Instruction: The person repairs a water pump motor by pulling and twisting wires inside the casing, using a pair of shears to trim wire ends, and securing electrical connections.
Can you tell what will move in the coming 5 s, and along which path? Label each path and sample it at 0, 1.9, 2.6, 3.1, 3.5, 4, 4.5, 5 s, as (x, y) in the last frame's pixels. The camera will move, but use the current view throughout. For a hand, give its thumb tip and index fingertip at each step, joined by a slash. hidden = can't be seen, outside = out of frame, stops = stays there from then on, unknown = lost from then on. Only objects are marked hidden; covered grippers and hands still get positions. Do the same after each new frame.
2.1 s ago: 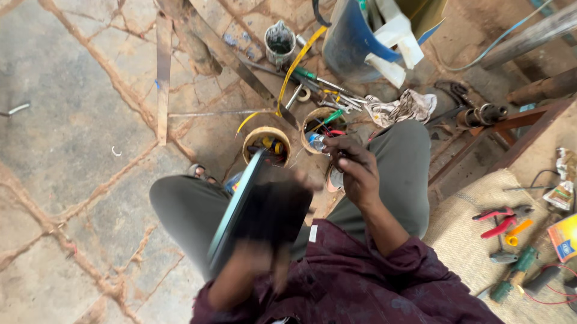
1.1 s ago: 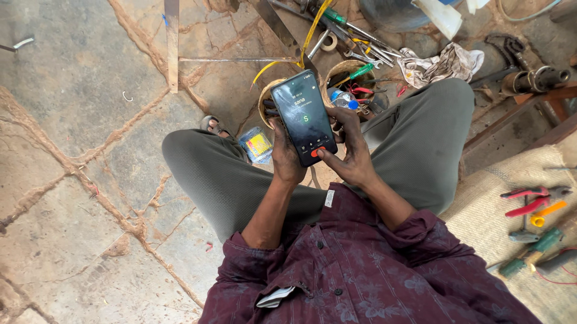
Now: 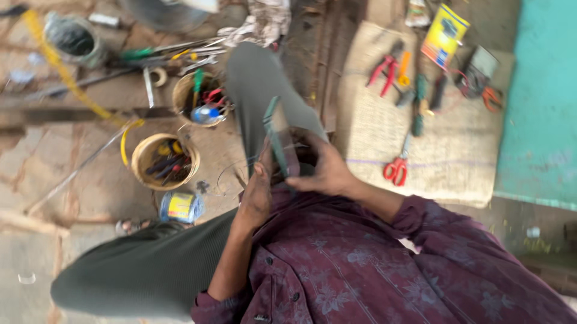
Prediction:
left hand: (253, 170)/(272, 135) outside outside outside outside outside outside outside

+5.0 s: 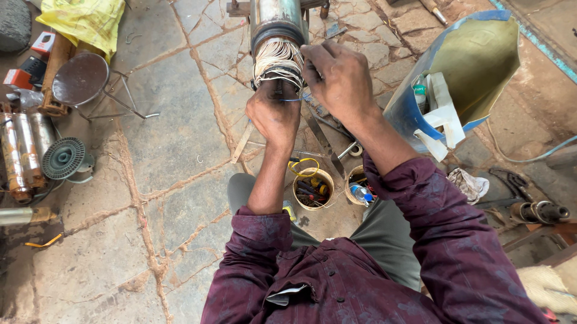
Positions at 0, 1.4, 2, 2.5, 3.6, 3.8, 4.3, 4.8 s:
cylindrical pump motor with white windings: (277, 34) (281, 32) (280, 35) (280, 36) (288, 31) (288, 31) (305, 29) (292, 28)
thin blue binding thread: (292, 100) (285, 106) (297, 102) (301, 105) (347, 106) (351, 114) (338, 32) (321, 50)
left hand: (284, 82)/(281, 87) (286, 98)/(282, 91) (296, 109)/(289, 93) (300, 120)/(296, 110) (338, 131)/(337, 119) (345, 127)/(348, 111) (327, 88)/(315, 72) (302, 82)/(305, 83)
right hand: (308, 61)/(306, 48) (311, 75)/(308, 62) (305, 80)/(299, 64) (308, 81)/(304, 65) (345, 69)/(329, 83) (356, 93)/(350, 82) (355, 28)/(352, 16) (328, 51)/(325, 43)

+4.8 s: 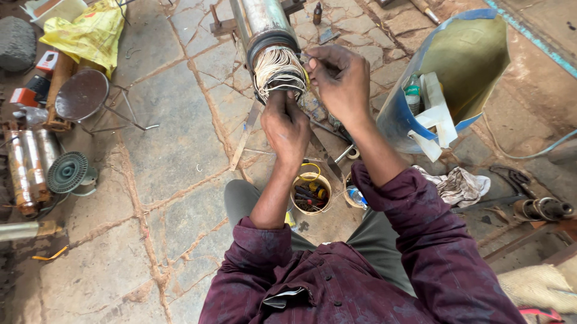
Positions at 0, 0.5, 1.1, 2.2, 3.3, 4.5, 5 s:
cylindrical pump motor with white windings: (272, 43) (262, 47) (261, 49) (256, 55) (259, 53) (268, 49) (262, 49)
thin blue binding thread: (304, 61) (291, 67) (279, 82) (313, 97) (269, 114) (296, 66) (289, 61)
left hand: (287, 93)/(290, 94) (272, 89)/(273, 95) (272, 88)/(273, 94) (274, 114)/(276, 101) (276, 113)/(279, 104) (282, 91)/(279, 91) (275, 87)/(273, 86)
right hand: (312, 62)/(308, 54) (301, 67)/(295, 59) (292, 71)/(282, 62) (313, 110)/(304, 107) (310, 101)/(305, 92) (310, 56)/(307, 54) (299, 57)/(299, 57)

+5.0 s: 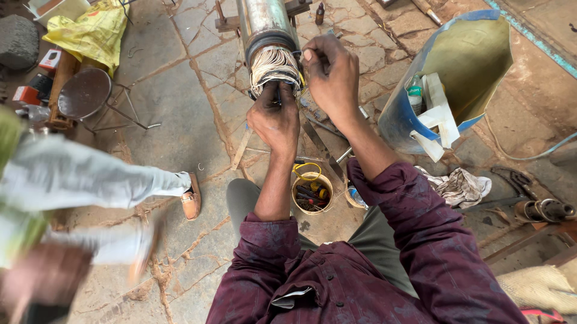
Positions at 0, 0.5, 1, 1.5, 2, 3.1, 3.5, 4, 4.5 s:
cylindrical pump motor with white windings: (271, 43) (271, 44) (271, 44) (271, 47) (278, 45) (289, 39) (295, 42) (290, 37) (287, 29)
thin blue binding thread: (298, 56) (297, 57) (287, 75) (288, 104) (297, 117) (299, 83) (309, 82) (299, 80) (309, 76)
left hand: (283, 82)/(280, 81) (282, 82)/(278, 80) (281, 84)/(279, 87) (292, 110)/(288, 110) (298, 134)/(302, 129) (287, 91)/(295, 65) (292, 92)/(302, 68) (300, 79)/(299, 68) (311, 103)/(308, 101)
right hand: (307, 52)/(308, 52) (309, 53)/(305, 53) (294, 58)/(292, 54) (296, 97)/(292, 90) (305, 86)/(305, 82) (311, 83)/(319, 62) (319, 85)/(322, 64) (317, 59)/(316, 53) (316, 37)/(312, 42)

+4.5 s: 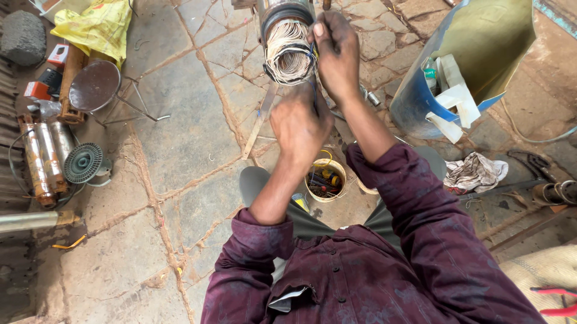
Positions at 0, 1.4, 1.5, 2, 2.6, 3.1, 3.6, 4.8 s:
cylindrical pump motor with white windings: (288, 17) (309, 16) (309, 17) (304, 24) (292, 29) (275, 25) (272, 32) (278, 36)
thin blue binding thread: (312, 63) (348, 57) (348, 61) (348, 67) (322, 72) (301, 91) (294, 87) (283, 96)
left hand: (315, 91)/(311, 89) (332, 72)/(347, 32) (333, 73)/(350, 38) (334, 81)/(334, 67) (318, 80)/(313, 75) (306, 94)/(302, 113) (295, 68)/(294, 79) (295, 79)/(295, 91)
right hand: (317, 23)/(314, 29) (354, 66)/(352, 61) (352, 69)/(353, 60) (356, 66)/(351, 61) (331, 47)/(337, 45) (306, 49)/(311, 50) (301, 95)/(305, 93) (299, 71)/(302, 44)

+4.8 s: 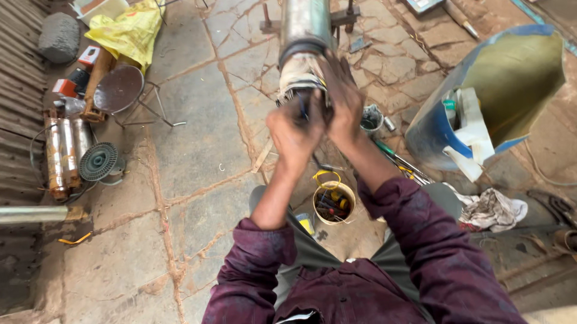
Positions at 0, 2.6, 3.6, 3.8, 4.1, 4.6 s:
red-handled shears: hidden outside (349, 150) (342, 130) (338, 124) (401, 125)
cylindrical pump motor with white windings: (305, 49) hidden (328, 61) stops
thin blue binding thread: (303, 110) (320, 172) (296, 131) (294, 128) (294, 125) (291, 115)
left hand: (318, 94)/(316, 105) (364, 127)/(356, 132) (315, 124)/(311, 118) (312, 121)/(309, 115) (313, 120)/(310, 114) (316, 107)/(302, 87)
right hand: (321, 85)/(328, 58) outside (379, 172)/(345, 158) (374, 145)/(337, 145) (372, 140)/(331, 132) (410, 140)/(384, 144)

